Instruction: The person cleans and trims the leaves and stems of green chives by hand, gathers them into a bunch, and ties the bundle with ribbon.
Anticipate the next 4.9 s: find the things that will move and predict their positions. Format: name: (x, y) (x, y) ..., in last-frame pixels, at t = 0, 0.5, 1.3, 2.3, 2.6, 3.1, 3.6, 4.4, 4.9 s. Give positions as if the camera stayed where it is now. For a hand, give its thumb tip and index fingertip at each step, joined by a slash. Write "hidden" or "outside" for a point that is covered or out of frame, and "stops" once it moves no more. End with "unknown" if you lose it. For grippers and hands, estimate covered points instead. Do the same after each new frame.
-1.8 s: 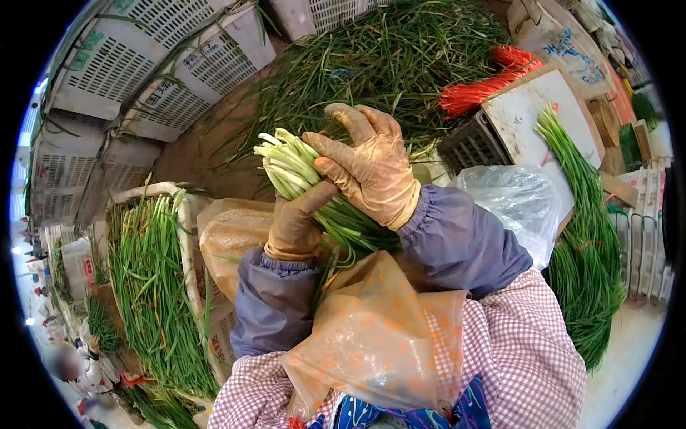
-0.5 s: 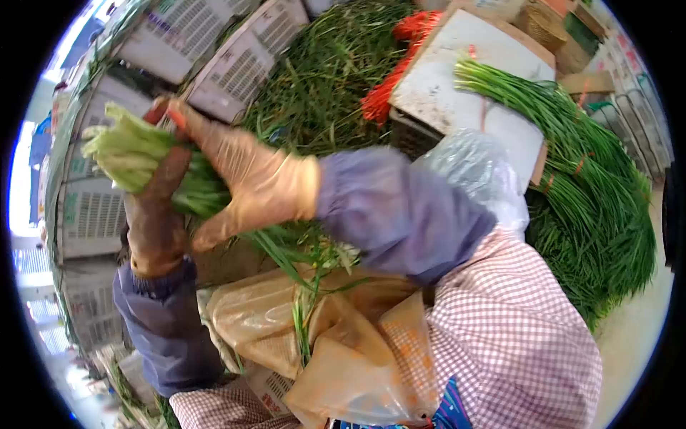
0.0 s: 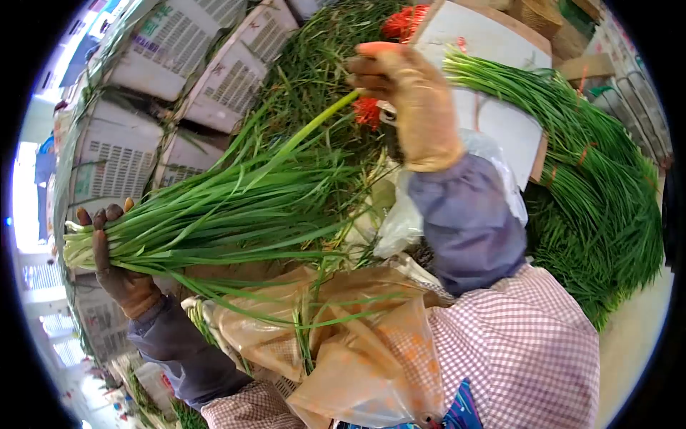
bunch of green chives: (214, 218) (201, 286) (195, 315) (211, 321) (212, 318) (204, 277) (385, 114) (512, 30) (504, 98)
left hand: (104, 233)/(91, 206) (119, 317)/(103, 296) (157, 325)/(139, 308) (206, 311)/(189, 288) (205, 308)/(191, 284) (190, 271)/(174, 245) (154, 125)/(158, 110) (491, 91)/(488, 103) (434, 84)/(433, 75)
right hand: (373, 59)/(358, 60) (306, 230)/(301, 231) (262, 289)/(260, 281) (144, 258)/(148, 259) (190, 154)/(188, 131) (238, 311)/(193, 226) (432, 183)/(371, 122) (538, 54)/(525, 12) (521, 104)/(503, 73)

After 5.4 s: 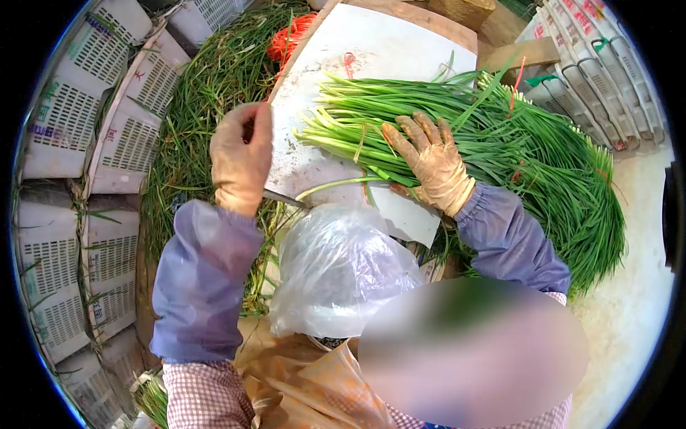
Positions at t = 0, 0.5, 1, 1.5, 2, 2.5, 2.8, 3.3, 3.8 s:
left hand: (276, 113)/(270, 115) (340, 161)/(334, 170) (185, 189)/(178, 171) (315, 142)/(333, 125) (310, 168)/(330, 154) (334, 135)/(332, 122) (321, 137)/(320, 131) (317, 136)/(313, 117) (337, 180)/(334, 171)
right hand: (399, 186)/(387, 127) (399, 183)/(400, 119) (396, 189)/(390, 137) (366, 109)/(356, 104) (394, 100)/(391, 98) (372, 138)/(372, 137) (415, 132)/(413, 132) (294, 180)/(266, 121) (382, 158)/(390, 106)

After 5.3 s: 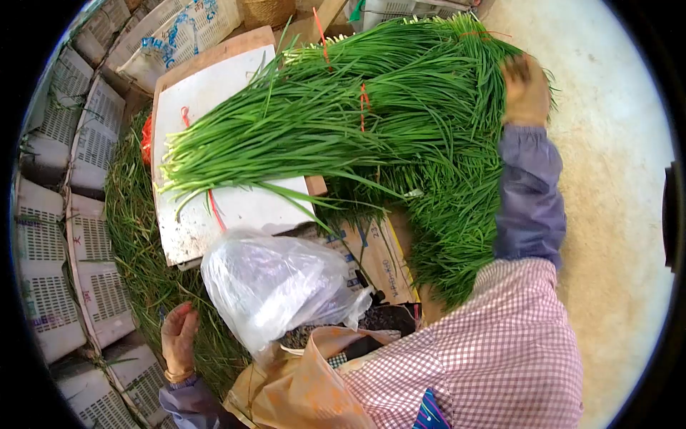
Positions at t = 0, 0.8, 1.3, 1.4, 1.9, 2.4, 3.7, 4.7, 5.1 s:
left hand: (191, 316)/(189, 307) (210, 365)/(207, 357) (220, 379)/(214, 370) (222, 377)/(217, 367) (231, 387)/(224, 376) outside/(240, 422) outside outside outside
right hand: (523, 63)/(519, 57) (385, 179)/(384, 175) (402, 188)/(401, 186) (384, 178)/(384, 175) (463, 171)/(460, 170) (158, 351)/(145, 344) outside outside outside

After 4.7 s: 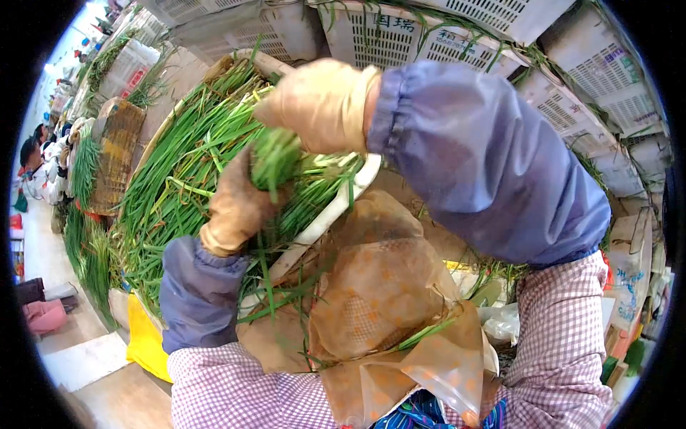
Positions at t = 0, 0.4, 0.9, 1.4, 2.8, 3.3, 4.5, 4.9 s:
bunch of green chives: (273, 166) (220, 153) (263, 182) (253, 204) (494, 317) (437, 278) (421, 243) (380, 229)
left hand: (290, 185)/(271, 140) (246, 175)/(231, 151) (274, 226)/(224, 175) (346, 211)/(331, 181) (501, 322)/(491, 312) (466, 265)/(455, 276) (366, 305)/(381, 255) (345, 315)/(341, 280)
right hand: (312, 131)/(280, 118) (364, 152)/(359, 121) (244, 136)/(251, 117) (212, 132)/(216, 117) (553, 250)/(533, 235) (469, 242)/(444, 249) (540, 229)/(534, 227) (514, 247)/(493, 233)

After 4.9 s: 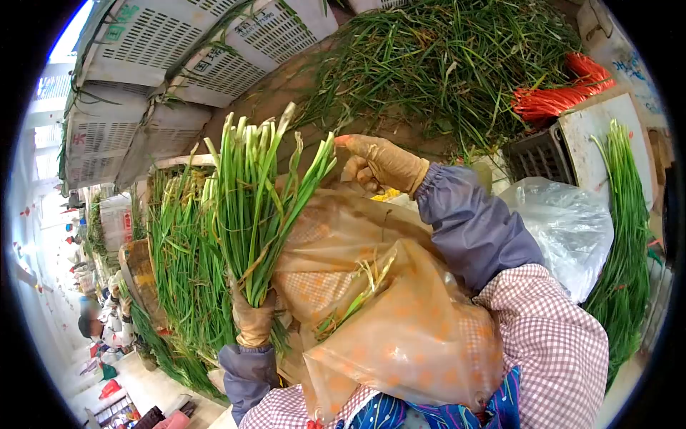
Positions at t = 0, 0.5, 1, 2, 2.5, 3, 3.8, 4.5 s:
bunch of green chives: (257, 214) (261, 223) (265, 218) (259, 219) (254, 225) (266, 219) (278, 224) (295, 228)
left hand: (271, 290)/(248, 267) (269, 288)/(235, 267) (273, 287)/(243, 265) (286, 297)/(267, 274) (285, 301)/(263, 272) (286, 307)/(270, 273) (280, 297)/(242, 270) (280, 299)/(245, 270)
right hand: (350, 141)/(339, 143) (316, 138)/(308, 143) (298, 137)/(302, 146) (350, 248)/(345, 246) (263, 204)/(263, 180) (417, 101)/(404, 74) (346, 110)/(348, 95) (451, 81)/(453, 69)

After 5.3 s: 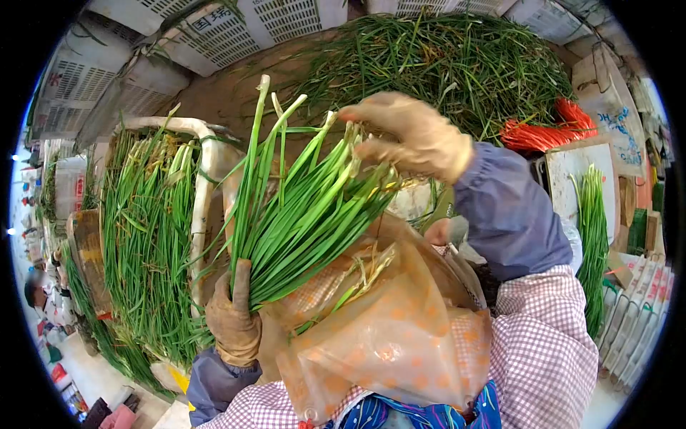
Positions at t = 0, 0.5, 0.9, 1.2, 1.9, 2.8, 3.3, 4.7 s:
bunch of green chives: (300, 214) (301, 217) (303, 220) (303, 218) (295, 222) (301, 218) (293, 221) (280, 211)
left hand: (255, 294)/(244, 259) (253, 293)/(244, 258) (250, 293)/(246, 259) (252, 291)/(247, 256) (243, 294)/(243, 256) (261, 293)/(238, 251) (271, 294)/(247, 257) (265, 297)/(236, 248)
right hand: (366, 136)/(362, 110) (443, 72)/(436, 75) (442, 85)/(442, 85) (353, 104)/(358, 90) (306, 134)/(303, 135) (397, 61)/(389, 69) (389, 208)/(389, 202) (415, 108)/(406, 96)

